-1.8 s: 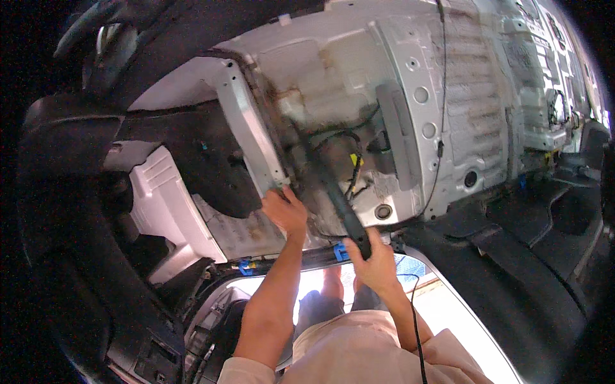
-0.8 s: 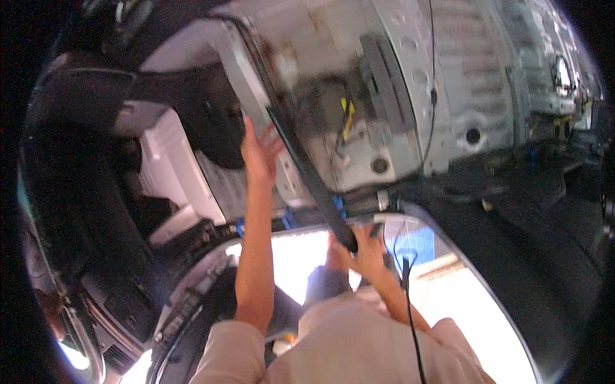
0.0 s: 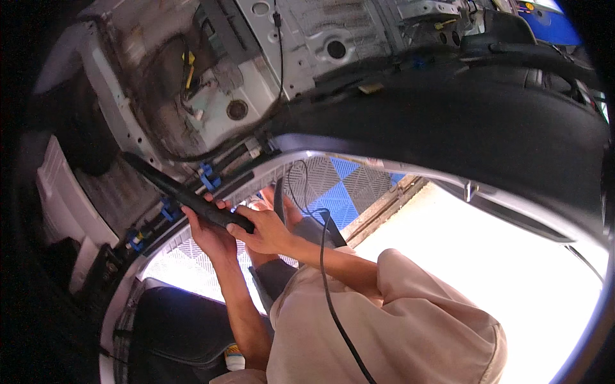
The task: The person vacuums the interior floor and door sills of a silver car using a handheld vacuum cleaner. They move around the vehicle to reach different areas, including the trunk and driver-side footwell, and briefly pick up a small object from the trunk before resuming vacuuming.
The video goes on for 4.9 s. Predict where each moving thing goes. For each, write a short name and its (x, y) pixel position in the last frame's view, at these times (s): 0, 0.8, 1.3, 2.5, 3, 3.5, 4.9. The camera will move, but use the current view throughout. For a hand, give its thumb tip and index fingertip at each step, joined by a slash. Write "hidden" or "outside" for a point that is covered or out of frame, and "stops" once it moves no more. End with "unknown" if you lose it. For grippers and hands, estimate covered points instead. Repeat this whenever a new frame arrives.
black vacuum hose with handle: (213, 213) (266, 241) (295, 253) (227, 187) (266, 210) (326, 251) (412, 161)
black crevice nozzle: (146, 170) (185, 228) (231, 255) (185, 134) (267, 154) (362, 213) (443, 126)
left hand: (181, 212)/(199, 196) (239, 245)/(250, 229) (281, 260)/(278, 247) (218, 179)/(219, 185) (265, 217)/(256, 218) (328, 258)/(313, 254) (416, 166)/(408, 164)
right hand: (231, 231)/(237, 218) (412, 189)/(415, 182) (419, 121)/(423, 111) (420, 257)/(422, 236) unknown

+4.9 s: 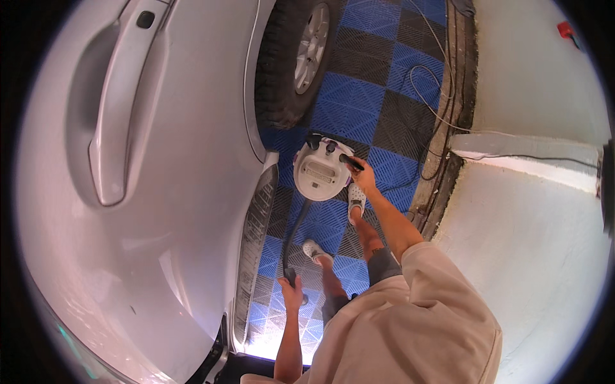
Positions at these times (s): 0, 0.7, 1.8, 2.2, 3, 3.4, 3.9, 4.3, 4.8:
black vacuum hose with handle: (290, 276) (306, 234) hidden hidden hidden hidden hidden hidden hidden
black crevice nozzle: (352, 163) (346, 179) stops
left hand: (299, 277)/(289, 280) (306, 222)/(302, 225) (356, 79)/(366, 87) outside unknown
right hand: (349, 167)/(351, 157) (377, 179)/(380, 170) (492, 82)/(491, 89) (491, 45)/(490, 51) outside outside unknown

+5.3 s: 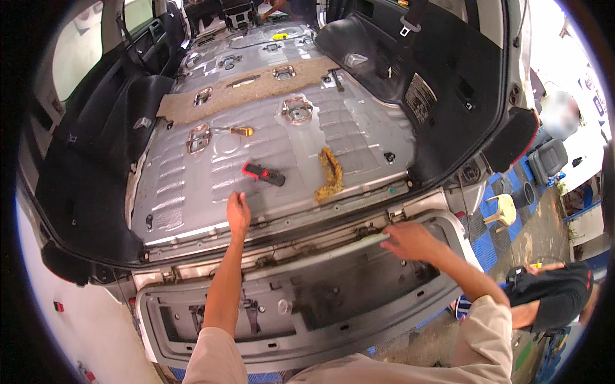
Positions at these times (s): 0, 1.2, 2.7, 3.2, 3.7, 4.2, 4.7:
black detailing brush: (337, 81) (334, 109) outside (114, 349) (108, 315) (77, 226) (87, 174)
left hand: (243, 196)/(240, 200) (242, 199)/(241, 203) (158, 383)/outside (129, 361)/(126, 360) (127, 350)/(129, 350) (124, 322)/(126, 322) (93, 251)/(94, 252)
right hand: (383, 246)/(388, 235) (349, 112)/(357, 118) outside/(150, 380) (127, 352)/(125, 348) (117, 318)/(120, 313) (86, 231)/(87, 225) (123, 244)/(127, 243)

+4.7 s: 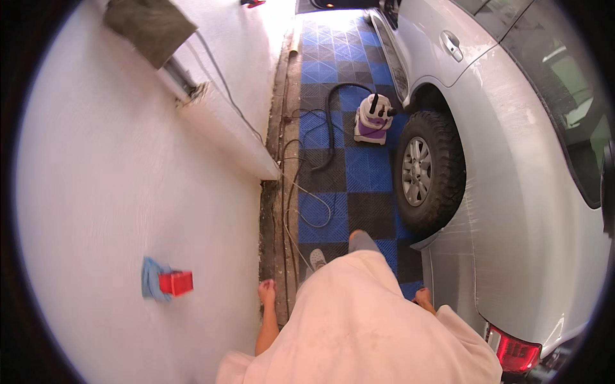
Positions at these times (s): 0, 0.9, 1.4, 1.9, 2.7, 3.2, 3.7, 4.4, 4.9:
black detailing brush: (398, 197) (371, 79) (344, 46) (348, 20) (374, 49) (369, 47) (348, 24) (332, 6) (348, 13)
left hand: (271, 281)/(271, 282) (281, 172)/(282, 173) (272, 54)/(271, 55) (283, 57)/(282, 60) outside (394, 9)/(394, 9) (421, 38)/(422, 39) (436, 57)/(437, 59) (419, 41)/(419, 43)
right hand: (415, 294)/(416, 291) (373, 87)/(371, 84) (345, 49)/(344, 49) (346, 19)/(347, 21) (372, 46)/(371, 50) (370, 46)/(368, 48) (352, 25)/(349, 26) (336, 8)/(333, 10) (350, 13)/(348, 14)

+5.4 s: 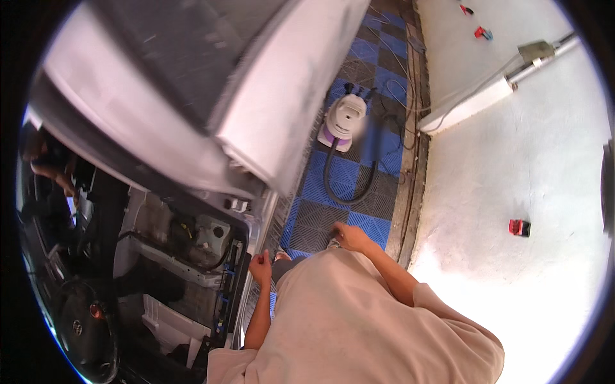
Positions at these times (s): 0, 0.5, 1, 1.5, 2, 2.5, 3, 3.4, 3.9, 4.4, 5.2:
black vacuum hose with handle: (370, 178) (370, 178) (370, 178) (370, 178) (351, 153) (381, 171) (390, 168) (340, 237) (331, 326) (309, 328) (290, 252)
black detailing brush: (335, 233) (358, 203) (345, 178) (368, 153) hidden hidden hidden (371, 250) (331, 309) hidden hidden
left hand: (269, 252)/(267, 258) (364, 206)/(361, 197) (352, 180)/(341, 180) (376, 157)/(367, 158) (377, 149)/(368, 142) (402, 151)/(393, 146) (425, 172)/(410, 164) (370, 232)/(364, 235) (339, 288)/(340, 292) (314, 271)/(316, 281) (285, 254)/(290, 256)
right hand: (336, 241)/(336, 231) (357, 213)/(356, 206) (383, 193)/(384, 192) (416, 196)/(416, 190) (445, 234)/(443, 240) (441, 182)/(440, 186) (407, 161)/(408, 155) (391, 226)/(380, 216) (360, 160)/(359, 154) (349, 139)/(345, 128) (326, 253)/(301, 237)

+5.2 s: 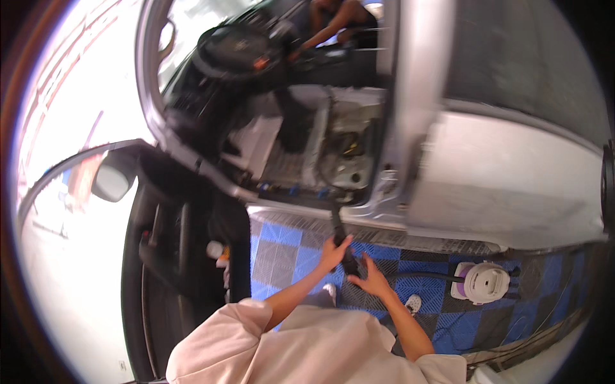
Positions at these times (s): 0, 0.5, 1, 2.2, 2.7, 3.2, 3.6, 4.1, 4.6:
black vacuum hose with handle: (346, 252) (318, 211) (309, 190) (295, 195) (290, 189) (289, 182) (289, 181) (286, 169) (298, 184)
black detailing brush: hidden (273, 223) (265, 177) (267, 176) (269, 178) (259, 174) (259, 159) (263, 160) (276, 158)
left hand: (349, 237)/(347, 243) (269, 213)/(278, 214) (265, 175)/(266, 176) (264, 174)/(267, 176) (265, 176)/(267, 178) (259, 170)/(262, 173) (267, 158)/(268, 159) (266, 158)/(266, 159) (283, 159)/(283, 158)
right hand: (352, 278)/(366, 253) (315, 228)/(327, 222) (308, 202)/(315, 200) (295, 203)/(301, 200) (289, 199)/(297, 196) (287, 194)/(295, 193) (287, 193)/(294, 192) (284, 183)/(291, 182) (293, 194)/(301, 192)

